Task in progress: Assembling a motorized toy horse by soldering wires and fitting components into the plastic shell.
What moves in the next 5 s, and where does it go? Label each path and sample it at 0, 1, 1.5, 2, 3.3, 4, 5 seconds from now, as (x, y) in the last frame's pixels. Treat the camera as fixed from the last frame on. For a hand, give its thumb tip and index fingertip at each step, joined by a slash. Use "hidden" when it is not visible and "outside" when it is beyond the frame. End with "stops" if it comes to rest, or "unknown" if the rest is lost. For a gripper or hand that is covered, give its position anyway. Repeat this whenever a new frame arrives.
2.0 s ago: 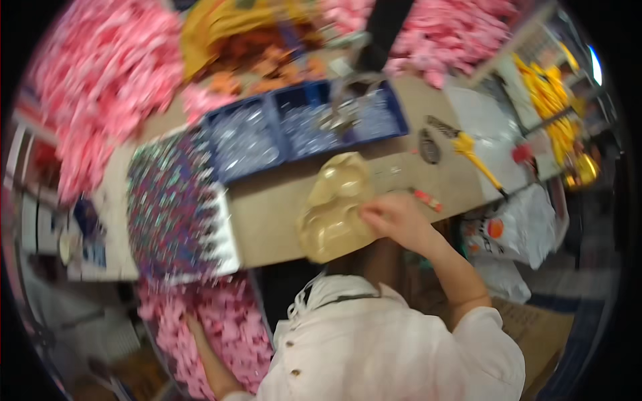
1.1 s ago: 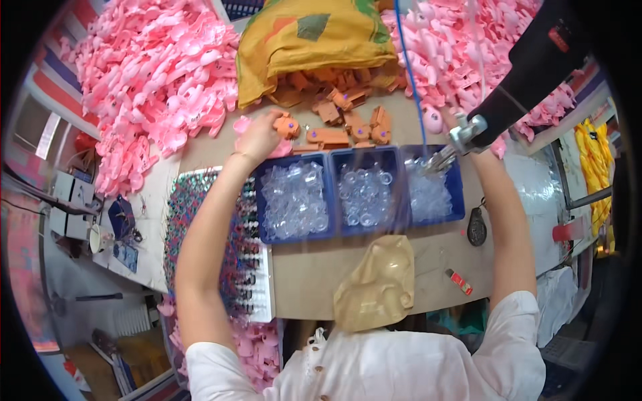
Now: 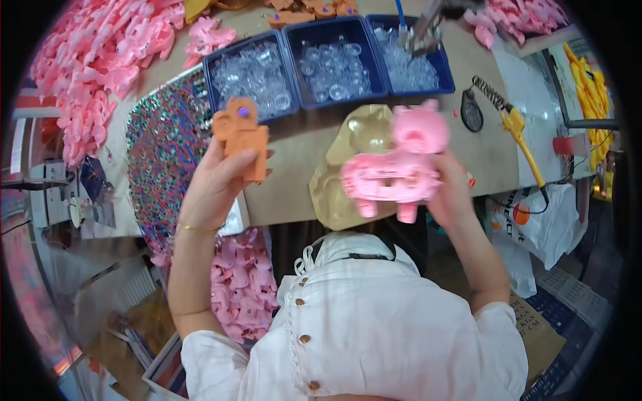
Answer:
pink plastic toy shell half: (399, 170) (353, 173) stops
orange motor gearbox: (244, 140) (338, 200) (359, 186) (367, 218) (364, 181) stops
wire harness with speaker and LED: hidden hidden hidden hidden (197, 191) (338, 197) (344, 241)
left hand: (248, 148)/(245, 120) (322, 192)/(325, 179) (359, 201)/(344, 175) (365, 231)/(363, 199) (158, 182)/(158, 151) (328, 214)/(323, 198) (328, 235)/(330, 228)
right hand: (436, 152)/(424, 128) (377, 205)/(366, 185) (385, 185)/(392, 172) (396, 212)/(387, 182) (384, 216)/(374, 211) (365, 209)/(352, 196) (346, 234)/(346, 226)

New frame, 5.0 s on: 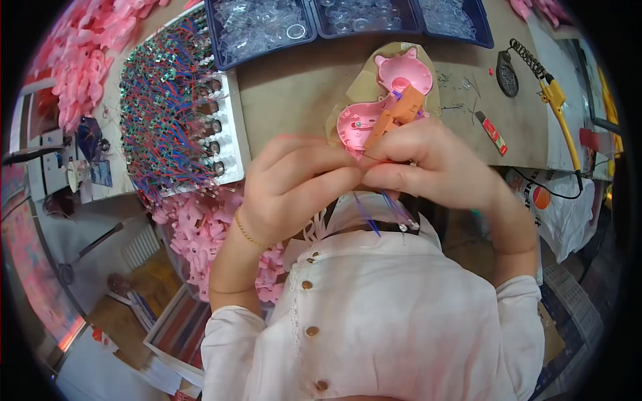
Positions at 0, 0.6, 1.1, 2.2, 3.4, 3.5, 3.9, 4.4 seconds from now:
wire harness with speaker and LED: (369, 190) (385, 168) (379, 174) (356, 124) (329, 127) stops
yellow soldering iron: (553, 95) (553, 95) (553, 95) (552, 86) (442, 217) (439, 215) (430, 211) (437, 212)
left hand: (348, 182)/(352, 172) (366, 165)/(362, 141) (368, 187)/(364, 180) (358, 134)/(355, 125) (368, 155)/(364, 151) stops
right hand: (372, 181)/(372, 173) (413, 141)/(402, 130) (401, 140)/(398, 132) (557, 103)/(565, 89) (442, 249)/(454, 208) (444, 243)/(440, 201) (441, 239)/(430, 202) (439, 238)/(446, 204)

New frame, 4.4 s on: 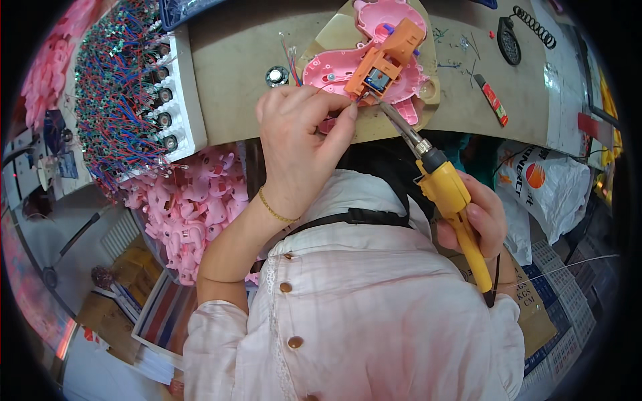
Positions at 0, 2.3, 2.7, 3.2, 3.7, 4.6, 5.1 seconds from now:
wire harness with speaker and LED: (298, 80) (323, 111) (322, 111) (313, 92) (323, 100) (316, 82) (312, 85)
yellow soldering iron: (444, 187) (458, 172) (476, 165) (491, 160) (512, 149) (529, 152) (542, 131)
left hand: (351, 113)/(343, 109) (351, 101)/(342, 101) (351, 104)/(341, 101) (290, 87)/(279, 47) (313, 103)/(315, 69) (329, 71)/(297, 9) (313, 71)/(297, 62)
right hand: (439, 219)/(451, 178) (461, 229)/(485, 192) (469, 219)/(512, 171) (483, 209)/(514, 163) (513, 191)/(536, 156) (534, 191)/(555, 161) (547, 187)/(552, 132)

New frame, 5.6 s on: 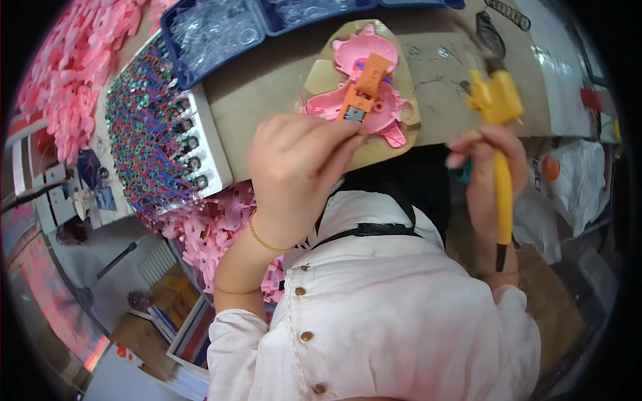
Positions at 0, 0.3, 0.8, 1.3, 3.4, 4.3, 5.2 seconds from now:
orange motor gearbox: (365, 90) (365, 90) (365, 90) (365, 90) (365, 90) (365, 90) (338, 108)
wire harness with speaker and LED: (323, 112) (299, 112) (380, 134) (383, 147) (331, 133) (322, 124) hidden
yellow soldering iron: (497, 100) (462, 90) (454, 84) (452, 67) (432, 195) (496, 152) (494, 137)
left hand: (338, 128)/(334, 116) (292, 88)/(290, 89) (374, 146)/(373, 134) (369, 164)/(372, 152) (347, 138)/(340, 136) (298, 118)/(289, 93) (346, 132)/(343, 128)
right hand: (478, 149)/(478, 121) (442, 141)/(442, 120) (418, 144)/(433, 105) (419, 129)/(431, 87) (424, 234)/(454, 206) (491, 195)/(524, 164) (498, 188)/(522, 148)

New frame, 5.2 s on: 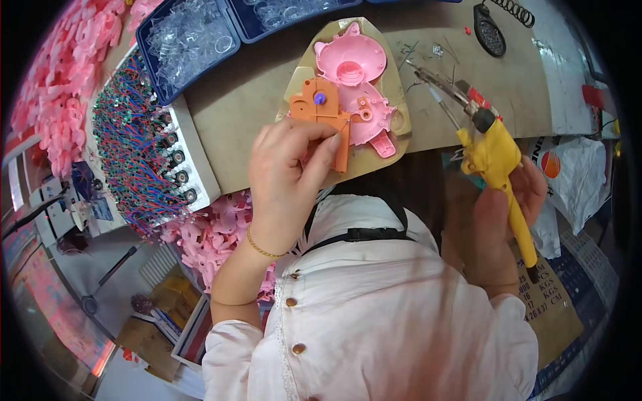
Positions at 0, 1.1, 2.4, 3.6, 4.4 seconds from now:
wire harness with speaker and LED: hidden hidden (296, 161) (299, 130) (302, 125)
yellow soldering iron: (494, 155) (433, 203) (550, 52) stops
left hand: (331, 144)/(328, 139) (339, 147)/(331, 146) (281, 163)/(275, 152) (300, 158)/(290, 140) (291, 167)/(284, 147)
right hand: (494, 204)/(523, 160) (451, 230)/(421, 185) (436, 101)/(432, 91) (325, 147)/(304, 130) (333, 136)/(323, 125)

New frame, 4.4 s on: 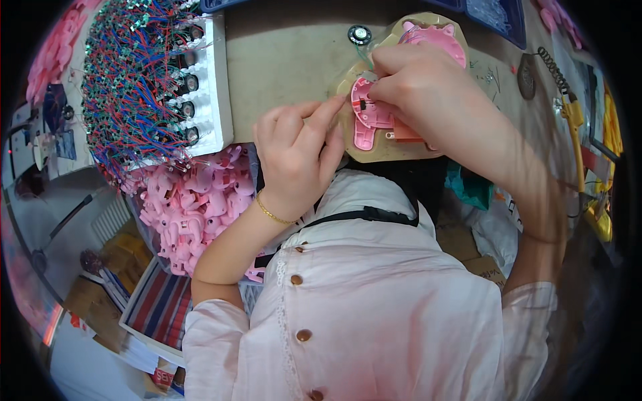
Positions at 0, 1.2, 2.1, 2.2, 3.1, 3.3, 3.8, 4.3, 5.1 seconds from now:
orange motor gearbox: (407, 128) (407, 128) (407, 146) (399, 149) (400, 147) (400, 147) (400, 147) (400, 147) (407, 143)
wire harness with speaker and LED: (367, 88) (364, 89) (383, 64) (389, 56) (414, 74) (396, 66) (392, 70) (401, 68) (380, 62)
left hand: (333, 128)/(343, 103) (339, 141)/(358, 102) (376, 54)/(374, 45) (388, 62)/(385, 52) (411, 86)/(406, 62) (394, 76)/(389, 49) (390, 71)/(384, 59) (396, 75)/(393, 60) (384, 53)/(370, 50)
right hand: (397, 110)/(390, 96) (374, 92)/(358, 71) (436, 171)/(449, 163) (428, 178)/(434, 168) (465, 112)/(462, 94) (445, 122)/(438, 106) (404, 108)/(404, 96) (412, 102)/(410, 90) (415, 170)/(426, 114)

